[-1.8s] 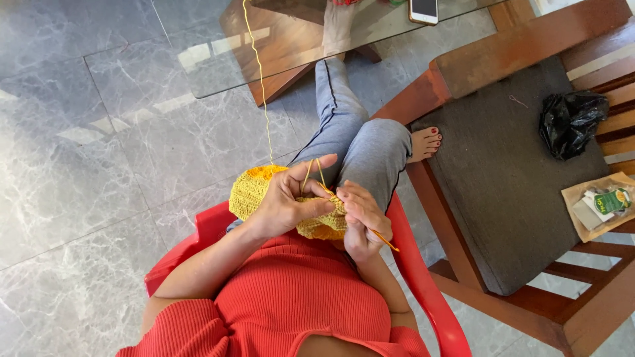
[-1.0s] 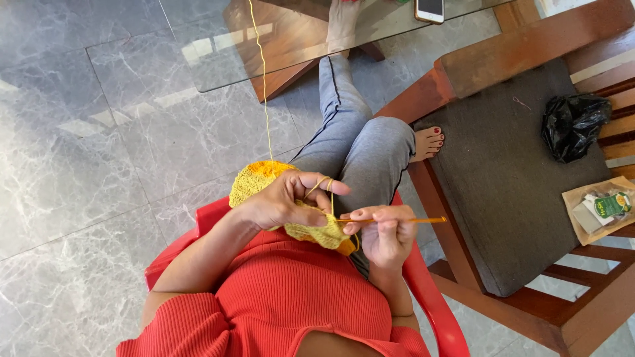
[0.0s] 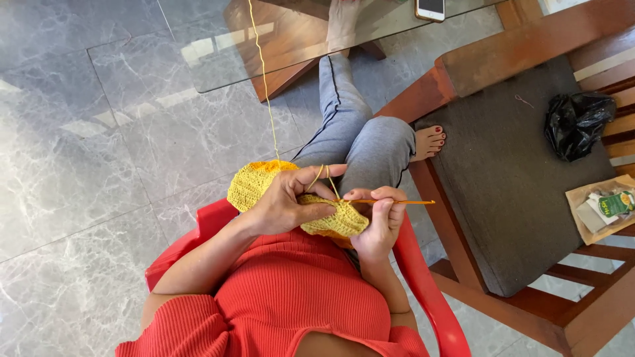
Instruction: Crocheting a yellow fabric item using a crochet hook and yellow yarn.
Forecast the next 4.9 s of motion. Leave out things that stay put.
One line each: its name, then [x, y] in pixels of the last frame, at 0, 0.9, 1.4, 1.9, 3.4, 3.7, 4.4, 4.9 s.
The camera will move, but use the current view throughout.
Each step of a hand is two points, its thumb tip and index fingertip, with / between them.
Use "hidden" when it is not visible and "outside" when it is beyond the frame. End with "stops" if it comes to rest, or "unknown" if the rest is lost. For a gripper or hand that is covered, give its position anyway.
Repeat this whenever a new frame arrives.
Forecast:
yellow crocheted fabric: [268, 192] [267, 191] [266, 192] [266, 193] [265, 196] [264, 196] [312, 204] [319, 212]
orange crochet hook: [385, 201] [371, 230] [350, 221] [383, 228] [362, 232] [359, 227] [390, 227] [387, 226]
yellow yarn strand: [270, 109] [270, 107] [266, 105] [271, 106] [296, 105] [295, 105] [280, 105] [280, 105]
left hand: [336, 212]/[346, 166] [327, 205]/[343, 173] [338, 211]/[339, 163] [333, 213]/[342, 178] [342, 209]/[305, 130] [341, 212]/[312, 131] [303, 157]/[295, 164] [313, 189]/[319, 140]
right hand: [394, 200]/[380, 198] [352, 216]/[349, 209] [339, 219]/[342, 212] [389, 225]/[380, 224] [350, 221]/[350, 215] [352, 228]/[352, 220] [384, 222]/[374, 217] [381, 222]/[372, 218]

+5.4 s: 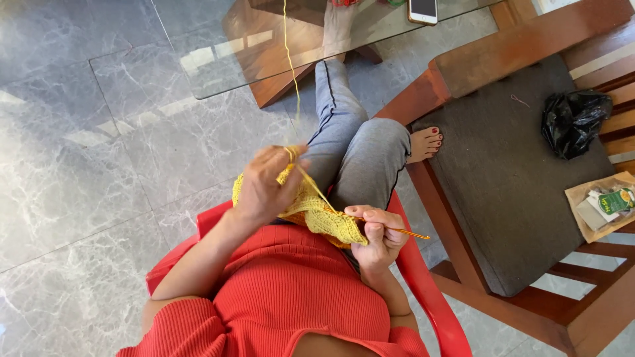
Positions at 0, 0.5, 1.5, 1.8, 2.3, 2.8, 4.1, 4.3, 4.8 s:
yellow crocheted fabric: [310, 208] [262, 194] stops
orange crochet hook: [385, 225] [360, 230] [381, 228] [384, 218] [358, 222] [366, 220] [380, 212] [367, 219] [374, 231]
left hand: [307, 168]/[300, 156] [336, 209]/[326, 149] [332, 214]/[335, 161] [329, 213]/[341, 172] [338, 209]/[333, 162] [334, 211]/[336, 163] [330, 223]/[340, 196] [335, 209]/[335, 173] [339, 211]/[334, 167]
right hand: [376, 221]/[367, 217] [353, 223]/[353, 215] [383, 226]/[374, 219] [390, 219]/[378, 218] [345, 212]/[344, 207] [358, 219]/[353, 209] [387, 212]/[373, 212] [364, 215]/[354, 212] [373, 231]/[371, 219]

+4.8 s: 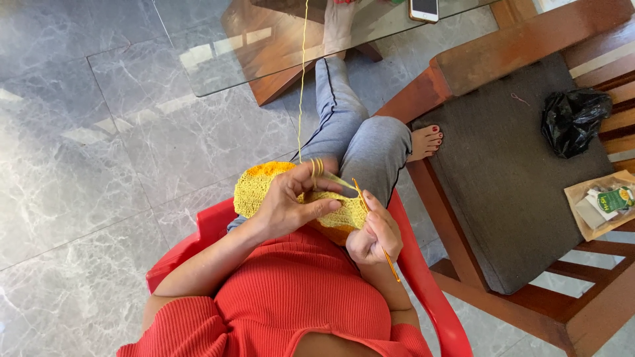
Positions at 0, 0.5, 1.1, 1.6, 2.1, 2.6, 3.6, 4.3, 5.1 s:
orange crochet hook: [375, 229] [379, 215] [390, 213] [384, 219] [353, 228] [385, 231] [369, 220] [385, 226] [351, 223]
left hand: [340, 209]/[335, 165] [336, 215]/[325, 141] [330, 220]/[324, 138] [326, 215]/[331, 147] [334, 209]/[311, 136] [329, 213]/[323, 141] [334, 209]/[316, 138] [331, 210]/[334, 155] [338, 214]/[328, 148]
right hand: [374, 229]/[372, 217] [390, 215]/[375, 213] [395, 214]/[381, 214] [379, 216]/[369, 214] [342, 222]/[344, 215] [384, 223]/[373, 224] [365, 217]/[356, 206] [391, 224]/[378, 220] [340, 215]/[341, 208]

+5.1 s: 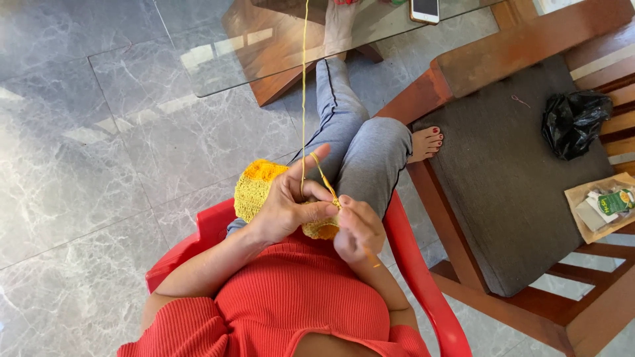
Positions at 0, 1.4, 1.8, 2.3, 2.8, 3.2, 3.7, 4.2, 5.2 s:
orange crochet hook: [351, 224] [381, 217] [350, 210] [377, 199] [381, 206] [382, 209] [371, 222] [356, 224] [373, 214]
yellow yarn strand: [304, 109] [301, 110] [295, 109] [292, 110] [292, 110] [298, 110] [289, 110] [309, 109] [301, 108]
left hand: [338, 214]/[328, 149] [335, 218]/[337, 171] [337, 206]/[327, 154] [334, 215]/[339, 163] [327, 216]/[340, 168] [324, 215]/[340, 170] [325, 206]/[335, 161] [335, 212]/[336, 161] [340, 218]/[339, 157]
right hand: [340, 216]/[341, 208] [376, 219]/[363, 214] [342, 204]/[338, 196] [383, 196]/[370, 194] [391, 203]/[378, 202] [388, 208]/[376, 206] [357, 212]/[351, 205] [349, 224]/[348, 215] [368, 209]/[361, 203]

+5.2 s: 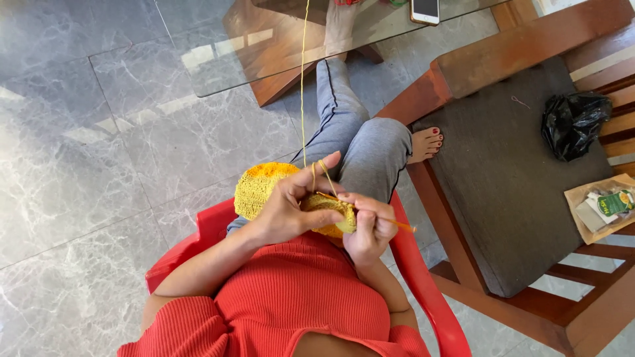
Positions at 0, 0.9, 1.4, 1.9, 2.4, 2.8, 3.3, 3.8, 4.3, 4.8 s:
yellow crocheted fabric: [264, 194] [262, 194] [264, 194] [320, 213] [322, 217] [263, 194] [263, 195] [262, 195] [264, 193] [268, 193]
orange crochet hook: [373, 214] [383, 225] [381, 214] [377, 212] [370, 217] [368, 231] [360, 236] [341, 222] [381, 225] [381, 227]
yellow yarn strand: [302, 109] [299, 109] [308, 110] [302, 110] [315, 110] stops
left hand: [340, 218]/[339, 158] [329, 206]/[336, 180] [330, 212]/[337, 187] [323, 200]/[325, 190] [317, 218]/[331, 167] [341, 218]/[297, 136] [340, 219]/[306, 140] [338, 218]/[303, 139] [333, 225]/[319, 141] [315, 240]/[350, 175]
right hand: [368, 210]/[361, 203] [385, 221]/[374, 218] [388, 217]/[373, 212] [388, 209]/[374, 210] [381, 213]/[367, 214] [370, 229]/[361, 220] [351, 233]/[350, 225] [337, 220]/[334, 216] [384, 227]/[370, 218] [393, 229]/[377, 225]

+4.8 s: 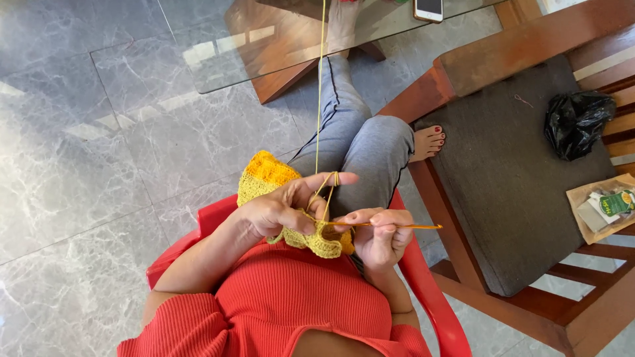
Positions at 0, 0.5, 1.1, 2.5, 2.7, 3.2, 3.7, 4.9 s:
orange crochet hook: [383, 225] [383, 217] [353, 220] [385, 218] [377, 229] [357, 226] [388, 225] [376, 241]
yellow yarn strand: [319, 109] [309, 109] [293, 108] [301, 111] [296, 111] [313, 109] [308, 109] [301, 110]
left hand: [316, 238]/[352, 174] [327, 236]/[350, 171] [338, 209]/[323, 149] [333, 213]/[337, 154] [331, 207]/[337, 156] [336, 216]/[327, 146] [333, 214]/[338, 157] [331, 209]/[342, 168]
right hand: [395, 228]/[379, 224] [398, 219]/[382, 215] [342, 214]/[342, 207] [387, 216]/[375, 214] [364, 215]/[360, 215] [349, 227]/[350, 216] [394, 226]/[382, 224] [379, 242]/[374, 230]

